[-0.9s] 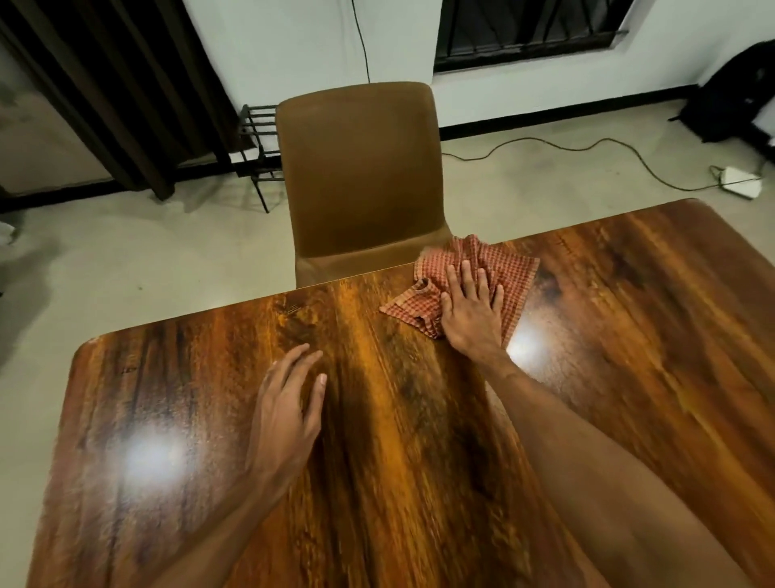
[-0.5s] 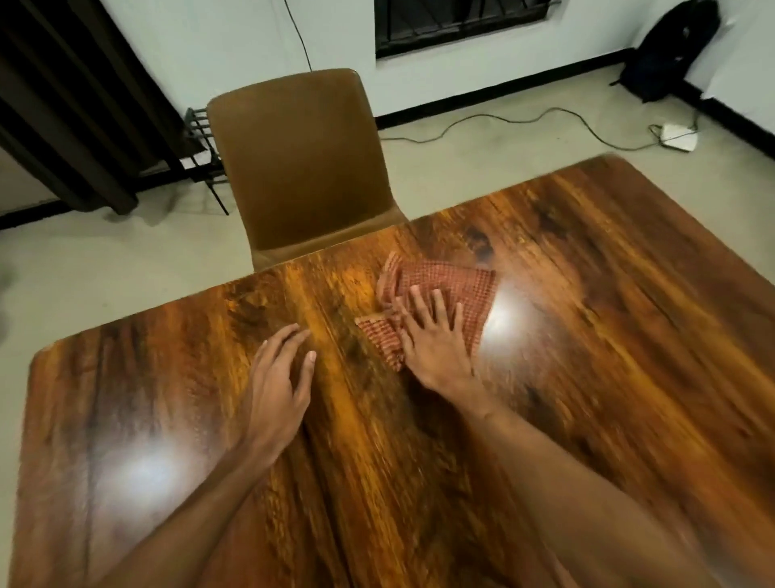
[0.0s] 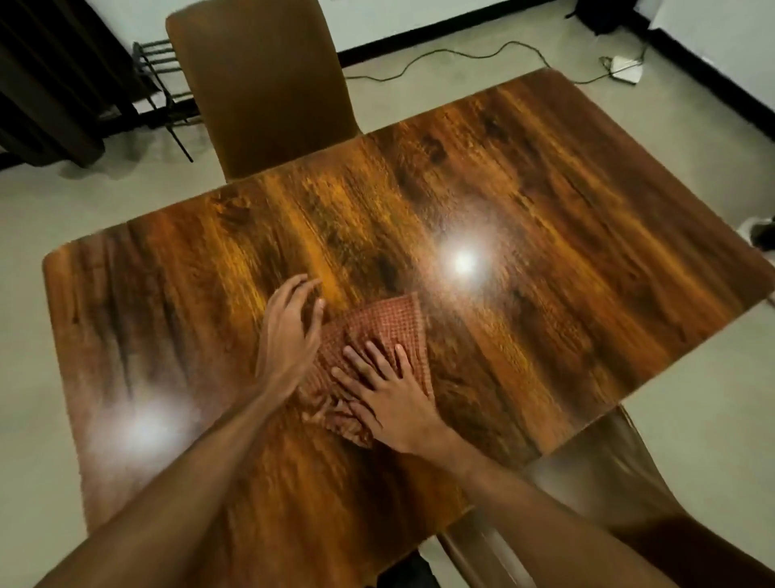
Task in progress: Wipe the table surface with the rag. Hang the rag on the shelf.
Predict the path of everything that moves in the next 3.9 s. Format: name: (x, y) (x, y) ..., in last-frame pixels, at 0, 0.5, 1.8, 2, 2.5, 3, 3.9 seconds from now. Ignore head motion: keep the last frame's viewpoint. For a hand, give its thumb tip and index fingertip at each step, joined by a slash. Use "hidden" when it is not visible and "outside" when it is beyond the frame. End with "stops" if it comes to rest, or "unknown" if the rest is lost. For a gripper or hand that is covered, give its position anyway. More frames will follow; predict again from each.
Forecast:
red checkered rag: (369, 364) (361, 502) (510, 403) (480, 419) (170, 567) outside outside
left hand: (320, 300)/(316, 284) (314, 437)/(310, 410) (467, 401)/(471, 392) (419, 409)/(411, 391) outside outside outside
right hand: (351, 396)/(338, 363) (345, 543)/(331, 496) (552, 385)/(551, 382) (541, 391)/(540, 382) (267, 500)/(246, 459) (6, 481)/outside outside

